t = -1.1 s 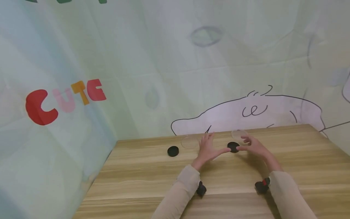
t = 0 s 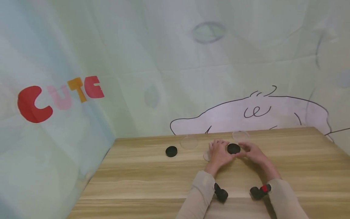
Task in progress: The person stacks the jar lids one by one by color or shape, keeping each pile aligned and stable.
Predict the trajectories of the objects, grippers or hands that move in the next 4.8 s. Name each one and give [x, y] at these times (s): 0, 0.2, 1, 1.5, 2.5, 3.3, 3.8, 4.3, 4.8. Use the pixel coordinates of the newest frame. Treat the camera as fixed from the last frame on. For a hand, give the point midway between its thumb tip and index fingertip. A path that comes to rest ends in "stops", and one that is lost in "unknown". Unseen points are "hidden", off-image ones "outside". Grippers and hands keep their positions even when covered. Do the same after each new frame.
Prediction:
black jar lid: [234, 148] [234, 148] [226, 134] [199, 151] [190, 163] [190, 167] stops
black jar lid: [171, 151] [171, 151] [171, 151] [171, 151] [171, 151] [171, 151] [171, 151] [170, 146] [181, 139]
left hand: [225, 147] [224, 147] [215, 134] [190, 148] [181, 161] [154, 143] [161, 152] [160, 147] [170, 141]
right hand: [229, 148] [230, 148] [221, 135] [195, 151] [190, 163] [172, 146] [169, 151] [168, 145] [179, 139]

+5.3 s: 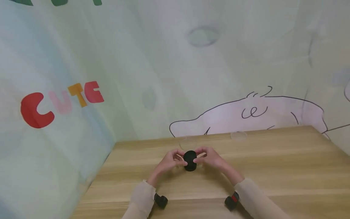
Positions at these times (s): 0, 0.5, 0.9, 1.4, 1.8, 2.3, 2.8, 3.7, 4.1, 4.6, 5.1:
large clear lid: [188, 143] [188, 143] [188, 143] [188, 143] [188, 143] [188, 143] [188, 143] [189, 142] [193, 136] [214, 150] [227, 162]
left hand: [180, 157] [179, 162] [179, 163] [180, 163] [181, 163] [181, 164] [174, 141] [178, 142] [181, 137] [202, 152] [214, 164]
right hand: [187, 155] [187, 161] [187, 162] [188, 162] [188, 163] [188, 162] [194, 138] [188, 140] [194, 136] [216, 148] [228, 160]

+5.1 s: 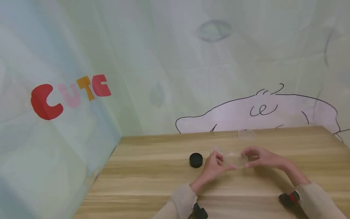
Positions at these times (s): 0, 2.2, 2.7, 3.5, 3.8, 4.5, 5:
medium clear lid: [247, 134] [247, 134] [247, 134] [236, 144] [234, 156] [235, 161] [234, 161]
left hand: [221, 162] [234, 135] [234, 133] [225, 142] [224, 154] [223, 162] [223, 161]
right hand: [235, 158] [244, 133] [243, 133] [232, 142] [231, 154] [230, 162] [230, 161]

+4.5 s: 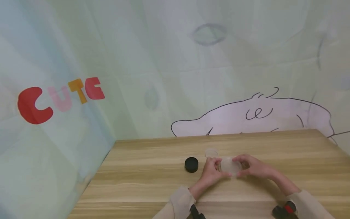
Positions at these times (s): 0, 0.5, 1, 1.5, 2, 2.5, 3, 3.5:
small clear lid: [211, 153] [211, 153] [211, 153] [212, 154] [212, 154] [214, 153] [223, 155] [229, 163]
left hand: [219, 166] [219, 165] [209, 153] [202, 153] [202, 153] [205, 152] [215, 155] [221, 163]
right hand: [226, 166] [226, 165] [223, 149] [211, 149] [210, 151] [211, 148] [220, 150] [226, 158]

